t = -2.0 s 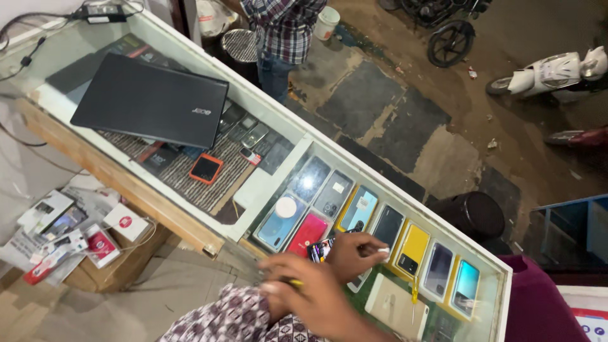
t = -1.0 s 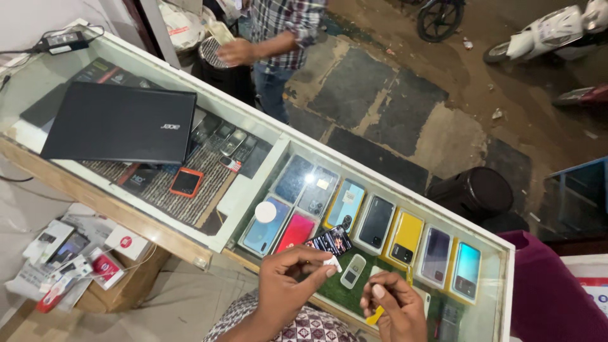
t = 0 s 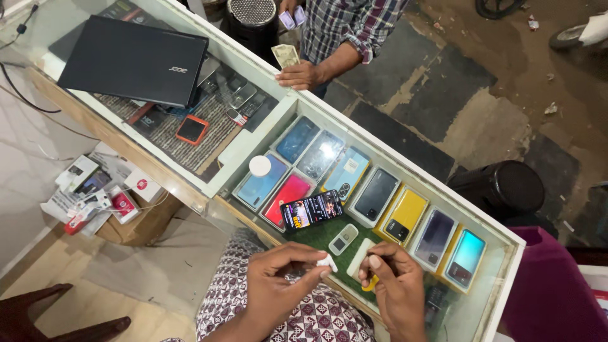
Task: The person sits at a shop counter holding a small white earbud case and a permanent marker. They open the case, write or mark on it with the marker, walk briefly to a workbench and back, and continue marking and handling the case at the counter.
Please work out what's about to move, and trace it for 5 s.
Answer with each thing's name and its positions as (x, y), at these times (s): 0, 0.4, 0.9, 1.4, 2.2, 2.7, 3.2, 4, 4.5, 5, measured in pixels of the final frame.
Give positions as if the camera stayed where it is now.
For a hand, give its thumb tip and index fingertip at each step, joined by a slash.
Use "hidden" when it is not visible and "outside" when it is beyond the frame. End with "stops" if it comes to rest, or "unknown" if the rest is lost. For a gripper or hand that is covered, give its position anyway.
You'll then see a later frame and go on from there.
white earbud: (327, 262) (346, 260) (346, 273) (348, 283) (342, 284) (339, 287) (338, 280) (306, 245) (308, 266) (329, 278)
yellow-handled pen-like tool: (371, 282) (387, 271) (373, 294) (372, 295) (369, 298) hidden hidden (356, 276) (369, 279) (367, 302)
left hand: (325, 269)/(323, 254) (342, 271)/(339, 255) (345, 281)/(341, 266) (346, 291)/(342, 279) (342, 295)/(339, 280) (338, 297)/(334, 282) (336, 290)/(333, 274) (305, 255)/(301, 240) (304, 277)/(301, 260) (326, 289)/(321, 275)
right hand: (376, 260)/(374, 254) (398, 255)/(399, 250) (375, 270)/(376, 263) (381, 275)/(380, 264) (367, 296)/(387, 272) unknown

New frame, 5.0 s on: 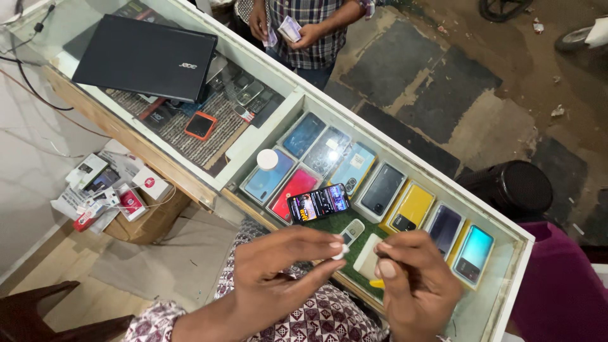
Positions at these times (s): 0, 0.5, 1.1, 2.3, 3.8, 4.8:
white earbud: (340, 252) (351, 257) (367, 262) (373, 269) (374, 276) (373, 278)
yellow-handled pen-like tool: (377, 281) (387, 262) (389, 272) hidden (383, 283) (380, 285)
left hand: (338, 263)/(332, 248) (352, 268)/(349, 247) (365, 272)/(362, 254) (371, 278)/(369, 265) (372, 286)/(370, 269) (369, 291)/(367, 272)
right hand: (386, 262)/(388, 250) (395, 265)/(395, 257) (400, 265)/(397, 257) (402, 278)/(403, 268) (386, 282)/(396, 281) (381, 282)/(391, 282)

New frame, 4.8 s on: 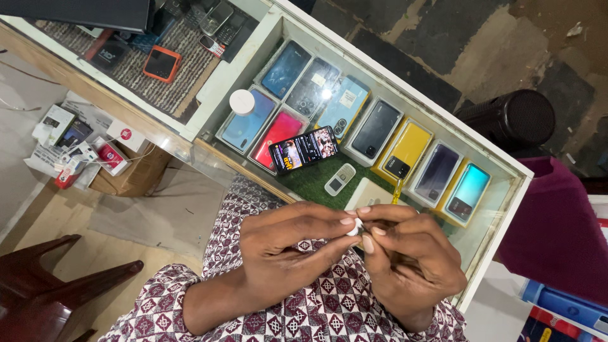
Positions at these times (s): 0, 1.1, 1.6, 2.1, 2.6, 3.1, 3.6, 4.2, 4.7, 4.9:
white earbud: (355, 227) (354, 224) (354, 219) (353, 219) (349, 218) (348, 217) (347, 212) stops
yellow-handled pen-like tool: (364, 233) (361, 239) (360, 235) (359, 234) (355, 235) (355, 233) (353, 228) stops
left hand: (351, 241)/(348, 221) (349, 236)/(345, 215) (349, 230)/(346, 211) (348, 230)/(343, 210) (342, 229)/(341, 209) (341, 228)/(339, 208) (342, 223)/(338, 203) (339, 222)/(338, 201) stops
right hand: (365, 229)/(377, 229) (363, 230)/(375, 236) (362, 228)/(374, 226) (360, 229)/(374, 227) (359, 227)/(372, 230) (359, 229)/(372, 230) (356, 220)/(368, 225) stops

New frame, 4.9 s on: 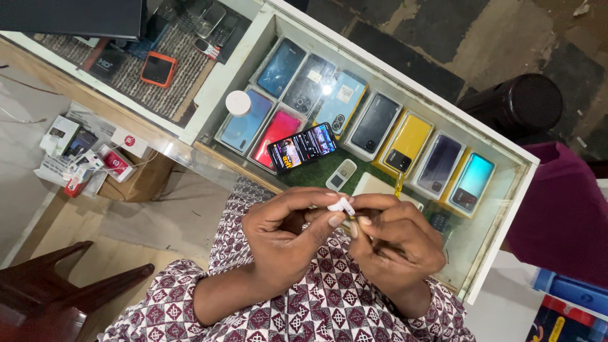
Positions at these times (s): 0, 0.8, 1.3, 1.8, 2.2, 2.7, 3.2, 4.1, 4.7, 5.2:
white earbud: (342, 206) (346, 202) (347, 197) (347, 195) (349, 198) (348, 201) (351, 197) (346, 193) (347, 194) (357, 204)
yellow-handled pen-like tool: (350, 223) (357, 220) (360, 216) (357, 215) (359, 216) (357, 221) (355, 222) (368, 214) (358, 211) (366, 201)
left hand: (335, 216)/(333, 198) (339, 212)/(338, 193) (339, 205)/(339, 188) (338, 200)/(338, 186) (340, 202)/(339, 190) (339, 202)/(338, 195) (340, 193)/(341, 193) (335, 185)/(347, 188) (333, 185)/(349, 192) (348, 196)/(356, 203)
right hand: (355, 217)/(368, 223) (359, 213)/(370, 217) (360, 209)/(371, 212) (359, 209)/(369, 212) (362, 213)/(373, 216) (359, 214)/(371, 219) (361, 210)/(372, 212) (379, 197)/(390, 192) (357, 186)/(362, 179) (357, 210)/(365, 193)

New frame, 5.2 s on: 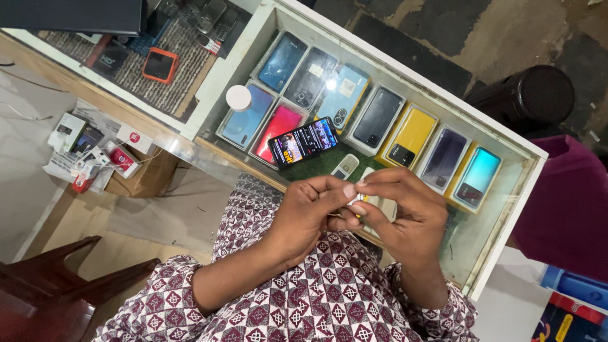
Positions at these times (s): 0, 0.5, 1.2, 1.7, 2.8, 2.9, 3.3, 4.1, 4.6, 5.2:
white earbud: (355, 197) (360, 202) (359, 205) (363, 210) (361, 219) (361, 219) (360, 218) (365, 215) stops
white earbud stem cover: hidden hidden hidden (375, 208) (395, 216) (396, 216) (404, 210) (371, 184) (367, 180) (367, 180)
left hand: (347, 188)/(355, 196) (351, 193)/(359, 197) (349, 195)/(358, 196) (353, 201)/(370, 204) (355, 208)/(378, 208) (355, 208)/(379, 208) (354, 208)/(377, 207) (354, 207)/(372, 197) (354, 210)/(365, 196) (361, 221)/(369, 201)
right hand: (355, 202)/(363, 185) (364, 206)/(372, 191) (368, 204)/(370, 194) (372, 216)/(384, 199) (404, 225)/(406, 213) (404, 225)/(407, 214) (410, 217)/(414, 203) (356, 173)/(362, 161) (390, 189)/(395, 182) (377, 222)/(384, 213)

